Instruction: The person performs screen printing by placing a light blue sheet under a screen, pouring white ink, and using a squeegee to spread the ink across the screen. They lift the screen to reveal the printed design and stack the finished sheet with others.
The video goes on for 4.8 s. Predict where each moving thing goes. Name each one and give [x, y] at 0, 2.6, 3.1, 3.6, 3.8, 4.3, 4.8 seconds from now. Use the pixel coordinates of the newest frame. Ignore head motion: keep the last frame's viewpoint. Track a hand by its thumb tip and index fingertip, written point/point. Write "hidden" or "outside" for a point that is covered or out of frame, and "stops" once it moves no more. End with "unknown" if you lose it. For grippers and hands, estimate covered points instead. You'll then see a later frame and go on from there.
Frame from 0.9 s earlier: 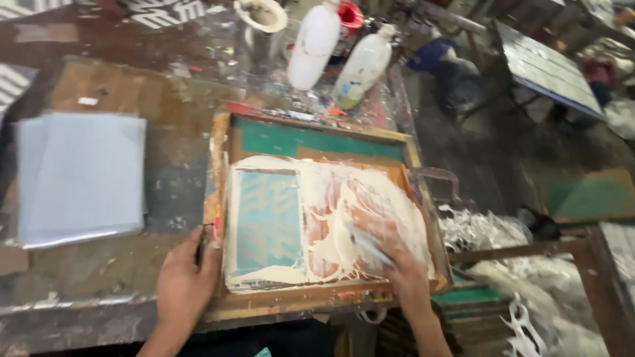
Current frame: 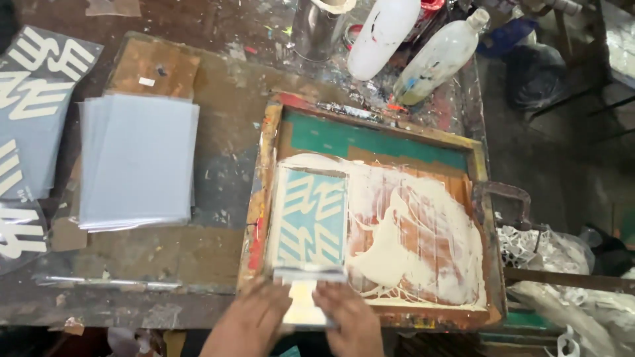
wooden screen printing frame: [372, 213] hidden hidden hidden [395, 233] [377, 229] [377, 229]
metal-handled squeegee: [308, 293] hidden hidden hidden [374, 284] [318, 210] [308, 301]
translucent plastic sheet: hidden [284, 194] [315, 211] [316, 229] hidden hidden hidden
left hand: [279, 324]/[285, 294] [244, 191]/[242, 174] [339, 275]/[336, 227] [332, 310]/[329, 258] [276, 253]/[275, 222] [300, 225]/[297, 199] [283, 325]/[283, 299]

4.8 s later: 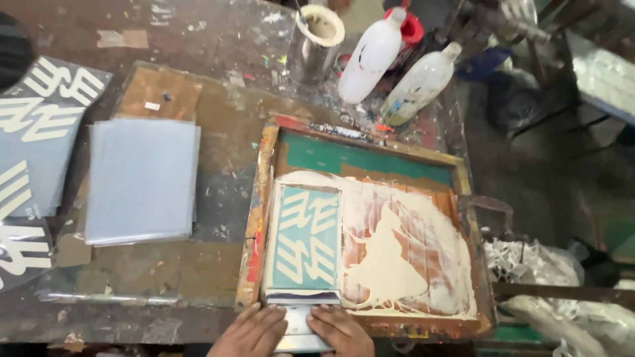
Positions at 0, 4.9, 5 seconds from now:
wooden screen printing frame: [365, 228] hidden [375, 240]
metal-handled squeegee: [303, 317] hidden [419, 299]
left hand: [278, 342]/[278, 315] [307, 319]/[302, 265] [261, 284]/[265, 240]

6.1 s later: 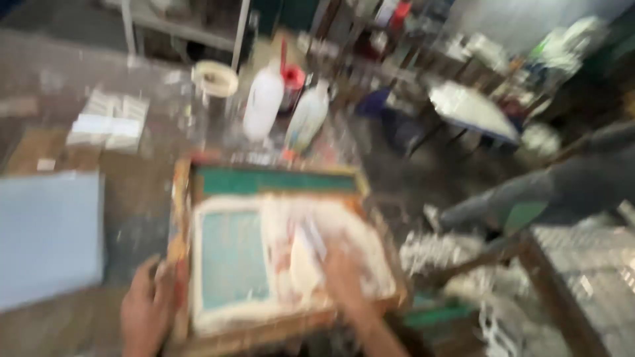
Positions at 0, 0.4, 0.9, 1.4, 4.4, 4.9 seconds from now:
wooden screen printing frame: [283, 253] [289, 251] [286, 238] [286, 238] hidden hidden
metal-handled squeegee: [313, 243] [329, 293] [228, 220] [246, 331] hidden hidden
translucent plastic sheet: hidden hidden hidden hidden [216, 219] [235, 238]
left hand: [167, 262]/[159, 254] [191, 278]/[170, 269] [216, 242]/[212, 222] [212, 341]/[193, 308] [177, 223]/[171, 211] [281, 295]/[264, 250]
right hand: [319, 256]/[323, 248] [346, 305]/[337, 287] [249, 240]/[242, 230] [275, 343]/[257, 321] unknown

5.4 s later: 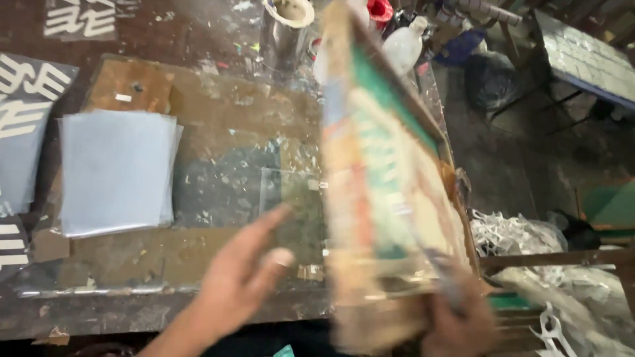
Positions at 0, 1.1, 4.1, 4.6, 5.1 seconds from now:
translucent plastic sheet: hidden hidden [171, 166] [283, 200] [295, 218]
left hand: [291, 259]/[286, 213] [274, 222]/[274, 201] [161, 200]/[145, 184] [253, 190]/[251, 178] [340, 295]/[326, 242]

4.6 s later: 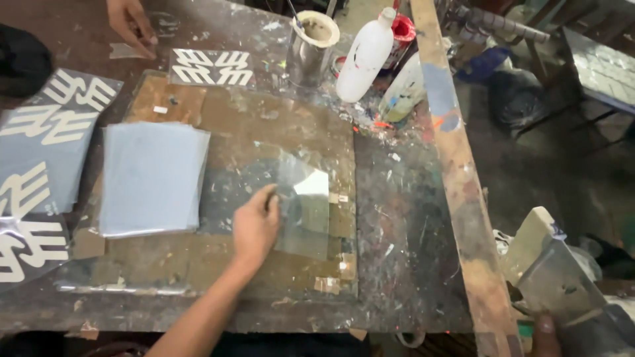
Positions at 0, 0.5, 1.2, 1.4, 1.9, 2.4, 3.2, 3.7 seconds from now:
wooden screen printing frame: hidden hidden [480, 198] [476, 198] [348, 222] [353, 222] [354, 211] [355, 223]
metal-handled squeegee: hidden hidden [579, 289] [572, 268] [439, 251] [393, 271] [303, 281] [312, 303]
translucent plastic sheet: [301, 208] [311, 229] [311, 228] [222, 67] stops
left hand: [271, 197]/[270, 185] [353, 308]/[342, 253] [344, 323]/[343, 267] [343, 333]/[340, 274] [232, 242]/[236, 231] [251, 249]/[234, 230] [280, 309]/[283, 283] [251, 277]/[235, 249]

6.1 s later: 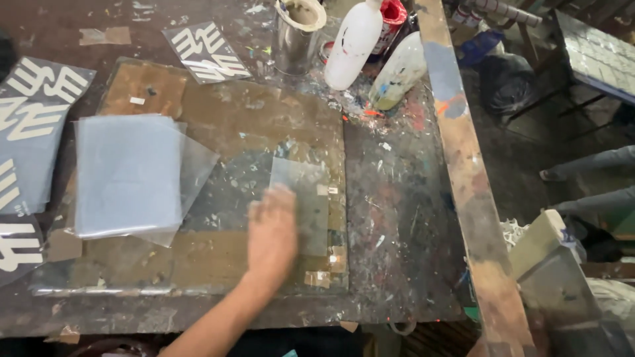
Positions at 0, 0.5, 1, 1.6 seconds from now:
wooden screen printing frame: hidden [419, 197] [348, 220] [346, 209]
metal-handled squeegee: hidden [481, 290] [307, 285] [292, 287]
translucent plastic sheet: [298, 206] [295, 220] hidden hidden
left hand: [292, 221]/[282, 187] [324, 292]/[317, 244] [242, 238]/[228, 228] [276, 325]/[273, 294]

